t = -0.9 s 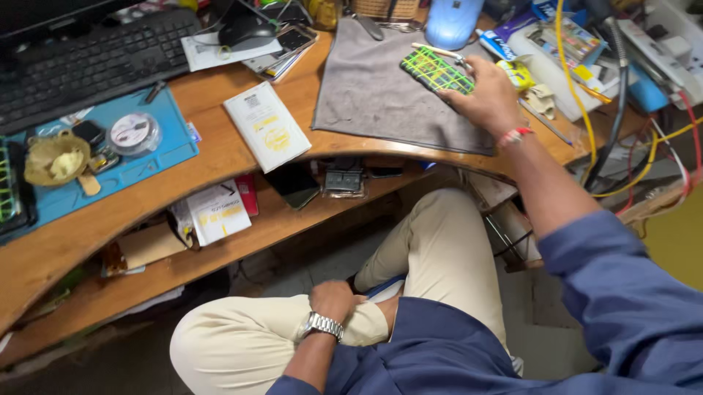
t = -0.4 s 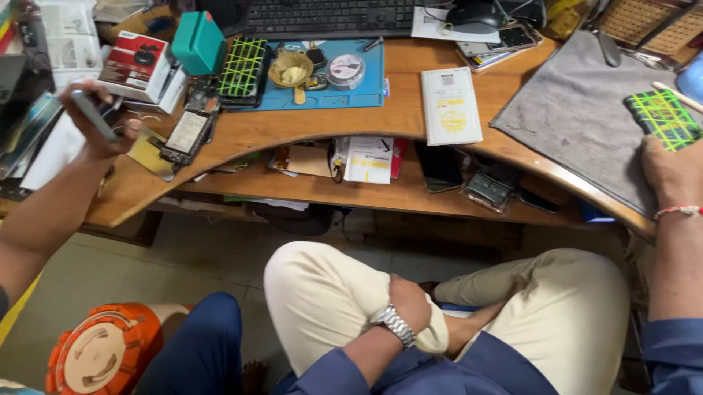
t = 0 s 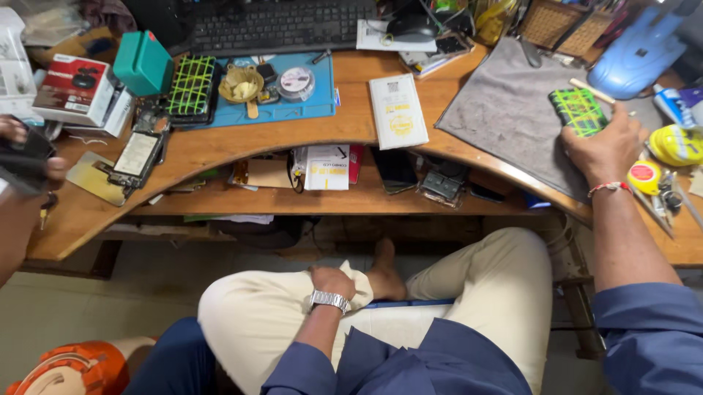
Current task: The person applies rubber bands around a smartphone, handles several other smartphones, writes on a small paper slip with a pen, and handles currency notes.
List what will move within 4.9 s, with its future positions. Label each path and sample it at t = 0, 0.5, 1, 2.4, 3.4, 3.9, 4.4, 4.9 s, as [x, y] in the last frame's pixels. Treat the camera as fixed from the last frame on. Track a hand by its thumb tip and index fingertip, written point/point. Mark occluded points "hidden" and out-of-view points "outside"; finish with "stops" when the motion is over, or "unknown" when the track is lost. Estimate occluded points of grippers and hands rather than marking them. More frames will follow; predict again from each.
smartphone wrapped in green rubber bands: [578, 112] [389, 82] [366, 78] [377, 68] stops
left hand: [356, 277]/[340, 277] [368, 253]/[360, 251] [216, 98]/[180, 84] [248, 70]/[225, 62] [320, 76]/[292, 73] [224, 84]/[195, 87] [229, 90]/[202, 84] [225, 96]/[200, 89]
right hand: [571, 133]/[617, 108] [377, 100]/[414, 85] [358, 85]/[400, 53] [575, 163]/[591, 147] [593, 142]/[607, 128] [585, 120]/[587, 118] [580, 147]/[575, 156] [580, 144]/[573, 148]

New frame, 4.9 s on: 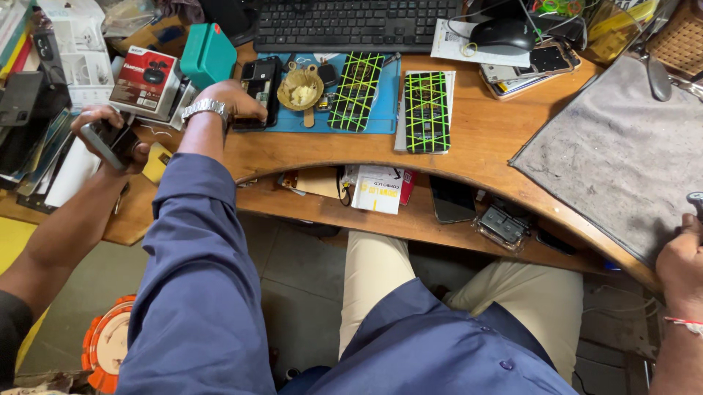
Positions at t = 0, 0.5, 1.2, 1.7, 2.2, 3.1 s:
black smartphone with open back: [258, 91] [257, 90] [233, 71] [238, 81] [362, 101] [689, 154]
small precision screwdriver: [696, 205] [696, 208] outside outside outside hidden
left hand: [264, 119]/[242, 107] [265, 125]/[239, 108] [237, 82]/[205, 78] [235, 91]/[220, 75] unknown
right hand: [690, 224]/[679, 223] [687, 226]/[690, 215] outside outside [678, 186]/[673, 182] outside

